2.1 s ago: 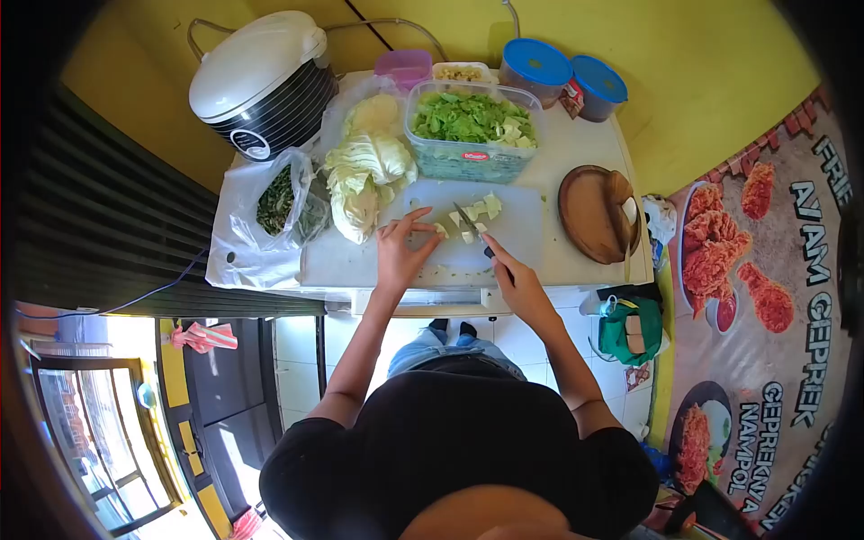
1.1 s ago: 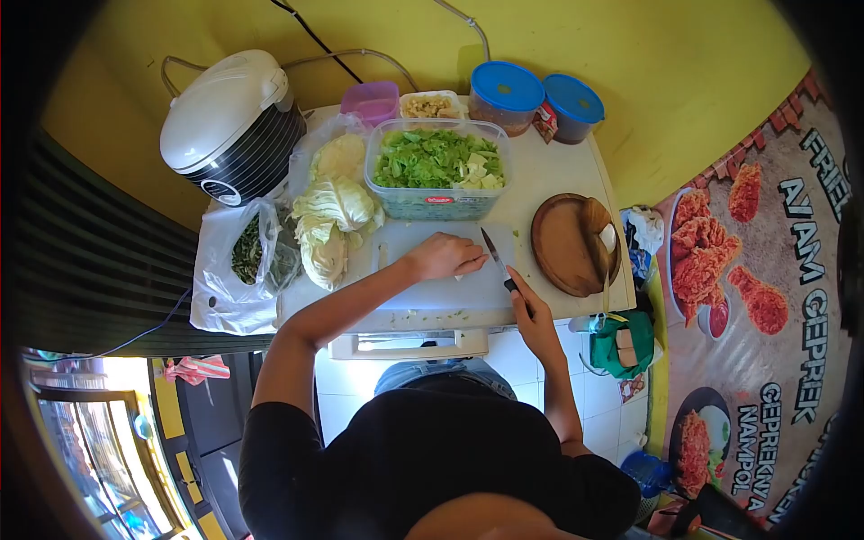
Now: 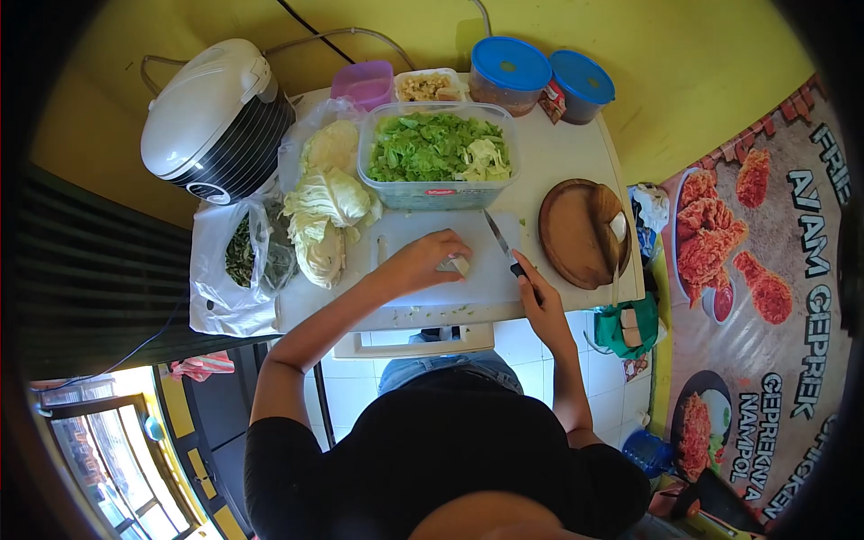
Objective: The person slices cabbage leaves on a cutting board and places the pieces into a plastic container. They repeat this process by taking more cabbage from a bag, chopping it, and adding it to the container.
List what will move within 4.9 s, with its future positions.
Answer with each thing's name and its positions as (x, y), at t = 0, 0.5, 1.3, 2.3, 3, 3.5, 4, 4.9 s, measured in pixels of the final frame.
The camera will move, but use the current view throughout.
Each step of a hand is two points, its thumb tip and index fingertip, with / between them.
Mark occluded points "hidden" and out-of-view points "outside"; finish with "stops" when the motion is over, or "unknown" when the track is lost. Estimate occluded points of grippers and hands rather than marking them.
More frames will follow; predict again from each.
black-handled kitchen knife: (509, 254) (506, 256) (477, 263) (473, 281) (482, 280) (469, 276) (482, 261) (439, 253)
small pale cabbage piece: (460, 265) (502, 157) hidden hidden hidden hidden hidden hidden
large cabbage leaf: (331, 198) (331, 198) (331, 198) (341, 203) (372, 254) (442, 291) (416, 269) (423, 274)
left hand: (462, 268)/(467, 256) (497, 165)/(503, 149) (337, 234)/(322, 202) (376, 232)/(369, 214) (345, 231)/(351, 230) (424, 249)/(432, 258) (395, 232)/(396, 221) (424, 288)/(421, 264)
right hand: (520, 280)/(514, 255) (517, 285)/(509, 259) (489, 289)/(481, 263) (485, 305)/(480, 275) (494, 304)/(488, 274) (463, 310)/(470, 315) (474, 289)/(480, 292) (433, 282)/(448, 283)

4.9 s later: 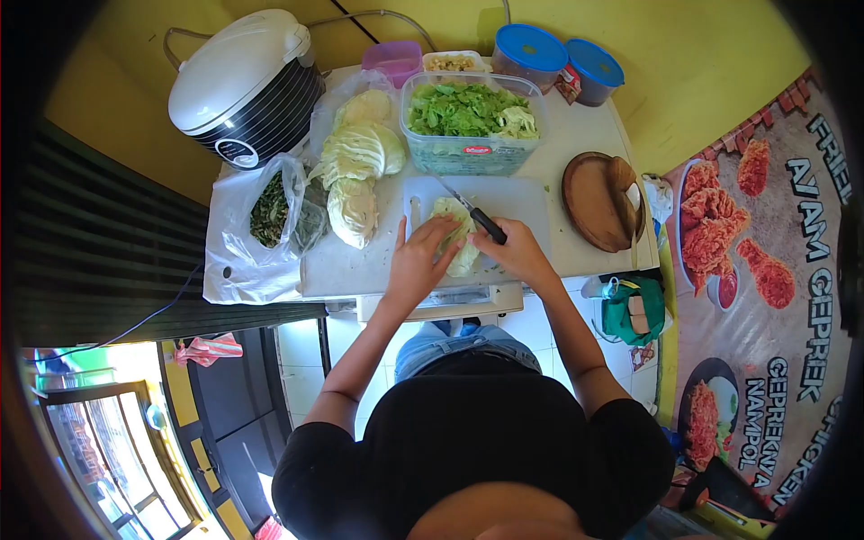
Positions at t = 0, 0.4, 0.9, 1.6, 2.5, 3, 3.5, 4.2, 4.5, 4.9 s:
black-handled kitchen knife: (473, 211) (499, 226) (495, 235) (494, 236) (493, 241) (501, 245) (536, 224) (497, 228) (494, 229) (490, 227)
large cabbage leaf: (455, 234) (466, 236) (466, 238) (464, 236) (465, 243) (466, 243) (467, 219) (454, 218) stops
left hand: (457, 245)/(454, 223) (470, 252)/(470, 221) (468, 251)/(469, 222) (468, 251)/(470, 223) (466, 252)/(471, 228) (467, 253)/(471, 228) (470, 227)/(483, 207) (462, 244)/(471, 231) stops
right hand: (469, 238)/(480, 242) (511, 244)/(505, 224) (506, 254)/(495, 227) (502, 249)/(492, 218) (505, 272)/(500, 239) (511, 273)/(505, 243) (542, 247)/(538, 222) (506, 251)/(501, 222) (504, 253)/(498, 224) (500, 258)/(495, 227)

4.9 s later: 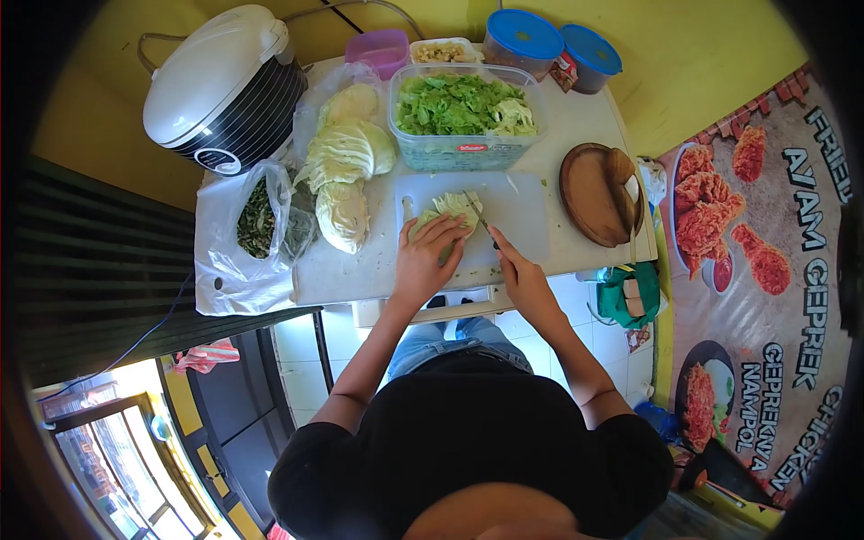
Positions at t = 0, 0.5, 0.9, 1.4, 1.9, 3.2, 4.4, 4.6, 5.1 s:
black-handled kitchen knife: (486, 225) (486, 230) (487, 231) (489, 237) (490, 242) (537, 244) (507, 236) (483, 240) (470, 237)
right hand: (498, 258)/(492, 226) (496, 261)/(492, 225) (495, 259)/(492, 223) (495, 271)/(493, 235) (497, 280)/(496, 243) (550, 267)/(541, 241) (515, 260)/(509, 227) (493, 266)/(486, 231) (482, 280)/(478, 237)

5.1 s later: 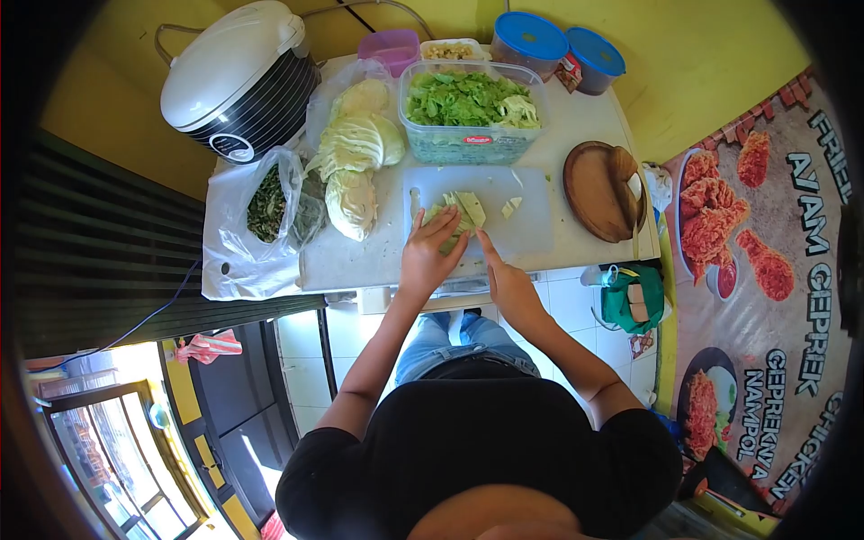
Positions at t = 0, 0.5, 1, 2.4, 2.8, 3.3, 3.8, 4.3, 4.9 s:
black-handled kitchen knife: (475, 228) (476, 229) (507, 256) (496, 215) (506, 237) (491, 229) (486, 219) (490, 230) (480, 232)
left hand: (464, 236)/(458, 215) (463, 234)/(457, 214) (457, 234)/(454, 211) (471, 225)/(473, 208) (472, 226)/(474, 208) (471, 226)/(470, 208) (470, 225)/(470, 208) (444, 229)/(443, 212) (450, 237)/(454, 224)
right hand: (486, 271)/(482, 228) (488, 268)/(485, 227) (518, 291)/(514, 254) (504, 250)/(505, 212) (514, 267)/(513, 232) (498, 258)/(496, 221) (494, 258)/(492, 218) (501, 256)/(494, 224) (491, 261)/(484, 225)

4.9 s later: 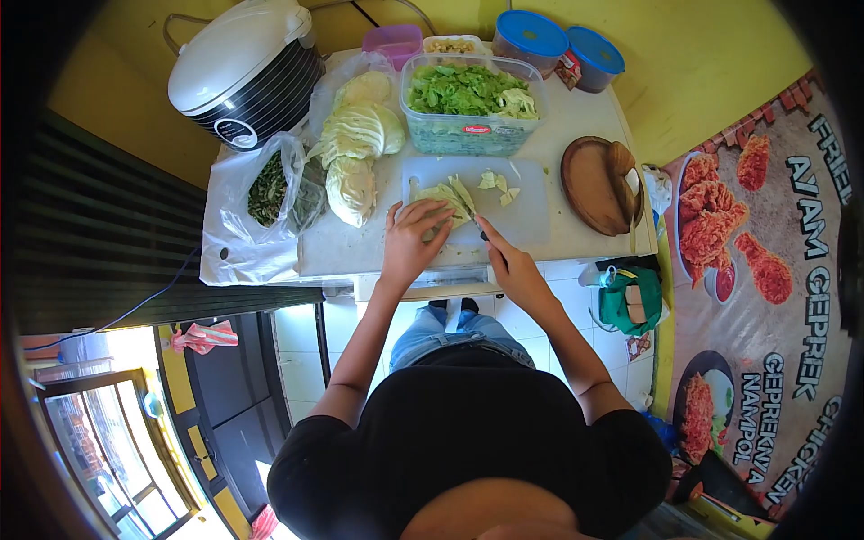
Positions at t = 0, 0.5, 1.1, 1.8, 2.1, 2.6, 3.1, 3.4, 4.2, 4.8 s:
black-handled kitchen knife: (478, 220) (469, 219) (476, 226) (473, 222) (491, 245) (515, 229) (497, 216) (495, 212) stops
left hand: (447, 225)/(452, 212) (450, 229)/(451, 212) (453, 227)/(452, 211) (450, 228)/(449, 212) (445, 230)/(446, 214) (466, 213)/(469, 194) (465, 216)/(467, 197) (463, 213)/(464, 197) (454, 206)/(456, 193) (454, 206)/(455, 196)
right hand: (488, 249)/(482, 213) (482, 257)/(479, 218) (489, 263)/(485, 224) (486, 258)/(480, 222) (507, 278)/(500, 241) (523, 256)/(519, 226) (504, 245)/(501, 213) (501, 242)/(499, 206) (509, 238)/(504, 207) (508, 238)/(502, 206)

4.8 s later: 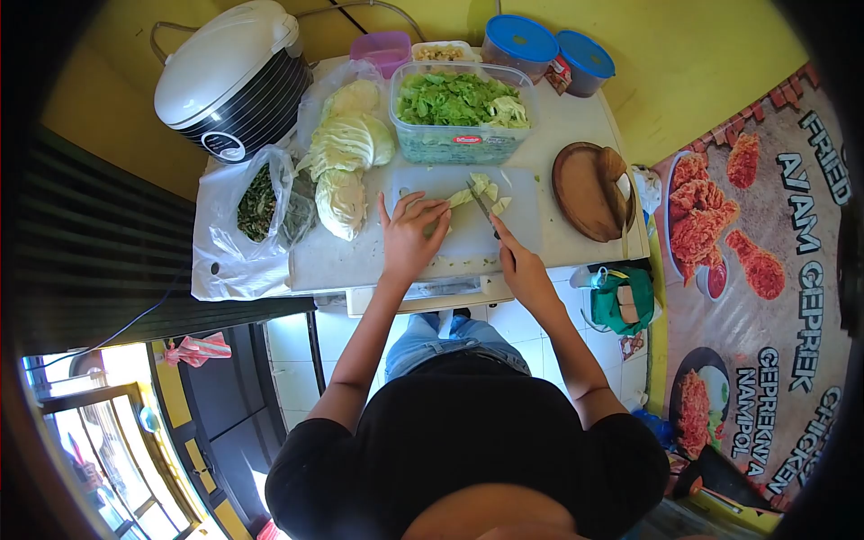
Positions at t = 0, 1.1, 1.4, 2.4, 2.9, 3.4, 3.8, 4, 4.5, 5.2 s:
black-handled kitchen knife: (491, 219) (497, 222) (500, 225) (474, 216) (489, 225) (539, 221) (547, 220) (550, 222) (544, 223) (491, 223)
large cabbage leaf: (427, 225) (427, 225) (427, 225) (427, 225) (427, 225) (427, 225) (427, 225) (427, 225) (427, 225) (440, 210)
left hand: (446, 217)/(446, 207) (449, 221)/(449, 208) (448, 220)/(449, 206) (448, 220)/(449, 205) (446, 220)/(448, 207) (479, 207)/(480, 183) (498, 203)/(496, 189) (502, 194)/(502, 181) (482, 199)/(488, 183) (443, 235)/(449, 220)
right hand: (501, 248)/(494, 215) (507, 249)/(502, 215) (511, 253)/(505, 220) (489, 251)/(482, 213) (503, 257)/(493, 226) (545, 245)/(540, 218) (552, 246)/(549, 218) (555, 246)/(552, 219) (548, 243)/(545, 217) (501, 245)/(494, 215)

